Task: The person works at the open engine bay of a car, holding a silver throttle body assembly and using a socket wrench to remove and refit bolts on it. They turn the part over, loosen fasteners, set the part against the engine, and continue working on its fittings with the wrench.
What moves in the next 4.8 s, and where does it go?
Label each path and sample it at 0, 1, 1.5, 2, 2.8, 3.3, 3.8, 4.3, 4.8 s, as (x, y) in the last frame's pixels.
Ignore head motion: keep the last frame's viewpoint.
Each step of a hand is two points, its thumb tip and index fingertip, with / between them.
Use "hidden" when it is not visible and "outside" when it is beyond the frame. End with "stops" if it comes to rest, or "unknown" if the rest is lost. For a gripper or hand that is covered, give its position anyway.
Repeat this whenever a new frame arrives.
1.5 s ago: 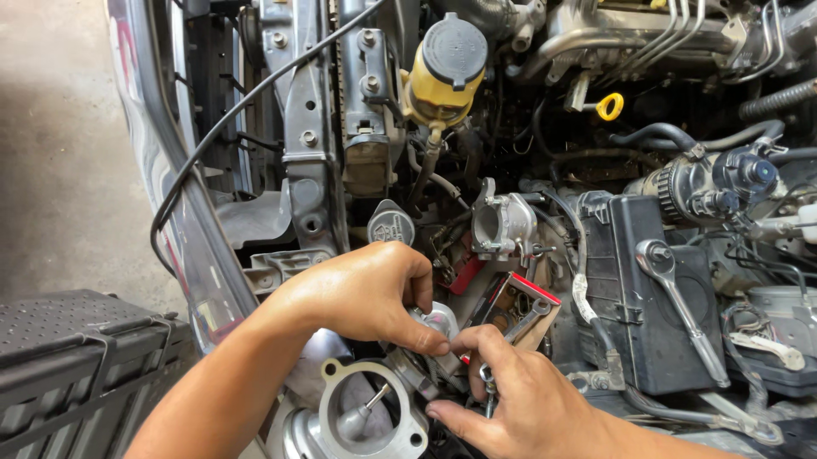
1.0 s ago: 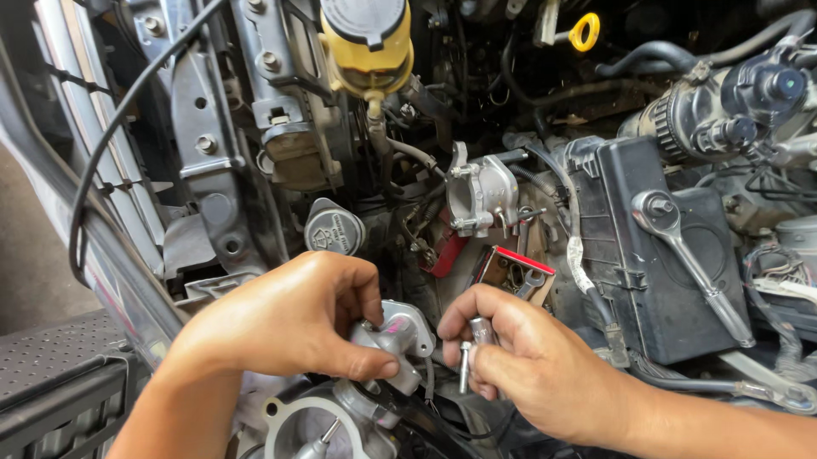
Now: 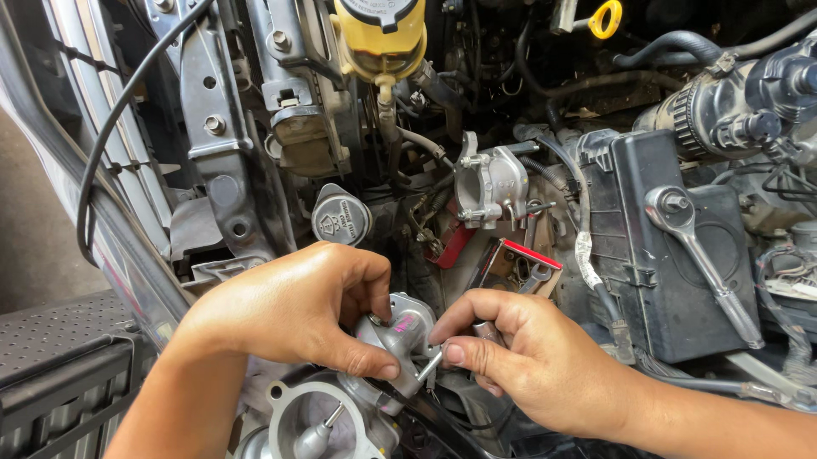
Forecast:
silver throttle body assembly: (351, 402) (350, 403) (351, 401) (350, 401) (354, 397) (344, 401) (357, 397) (359, 389) (361, 382)
chrome deep socket: (486, 333) (477, 345) (477, 348) (477, 323) (457, 349) (479, 350) (485, 321) (491, 294) (425, 275)
silver bolt: (430, 365) (420, 370) (423, 363) (436, 349) (408, 377) (422, 364) (425, 359) (427, 353) (430, 346)
left hand: (383, 377)/(371, 326) (388, 379)/(375, 322) (391, 375)/(371, 321) (396, 368)/(369, 324) (372, 399)/(358, 343) (386, 376)/(367, 321) (395, 365)/(374, 306) (400, 357)/(379, 297) (399, 360)/(379, 297)
right hand: (444, 348)/(430, 343) (429, 364)/(425, 356) (440, 364)/(426, 356) (448, 341)/(436, 335) (428, 373)/(417, 372) (433, 367)/(425, 355) (418, 333)/(436, 353) (476, 275)/(453, 272) (437, 263)/(433, 242)

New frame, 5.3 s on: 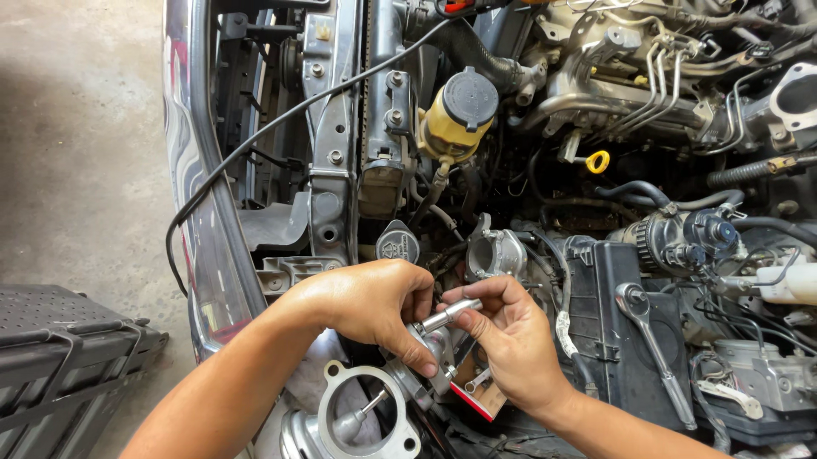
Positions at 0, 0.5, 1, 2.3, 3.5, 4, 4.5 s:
silver throttle body assembly: (383, 391) (382, 384) (379, 385) (377, 392) (373, 394) (385, 384) (384, 419)
chrome deep socket: (451, 315) (438, 310) (431, 308) (427, 305) (428, 299) (419, 294) (437, 277)
left hand: (423, 375)/(409, 323) (426, 372)/(421, 307) (420, 375)/(416, 292) (419, 379)/(401, 293) (449, 375)/(402, 294) outside/(405, 317) (391, 451)/(411, 316)
right hand: (460, 314)/(464, 296) (447, 294)/(443, 294) (440, 274)/(432, 291) (432, 269)/(428, 279) (427, 291)/(422, 296) (413, 271)/(419, 287) (434, 261)/(437, 277)

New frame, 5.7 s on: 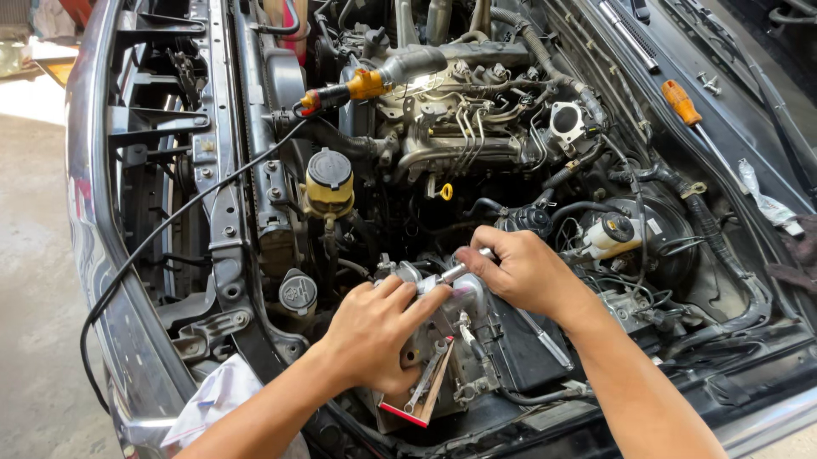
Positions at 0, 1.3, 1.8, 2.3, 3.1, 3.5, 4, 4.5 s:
silver throttle body assembly: (415, 310) (405, 290) (387, 292) (383, 285) (390, 292) (389, 292) (385, 293) (388, 287)
chrome deep socket: (462, 268) (457, 260) (465, 263) (463, 264) (463, 267) (463, 269) (464, 266) (481, 281)
left hand: (410, 364)/(444, 284) (399, 346)/(434, 273) (399, 343)/(440, 276) (389, 337)/(445, 277) (393, 339)/(443, 279) (392, 337)/(442, 281) (391, 338)/(443, 281) (402, 338)/(429, 268)
right hand: (464, 257)/(479, 258) (464, 261)/(470, 255) (465, 263)/(468, 254) (469, 259)/(474, 265) (469, 267)/(477, 263) (462, 273)/(466, 259) (460, 271)/(469, 258) (484, 286)/(481, 270)

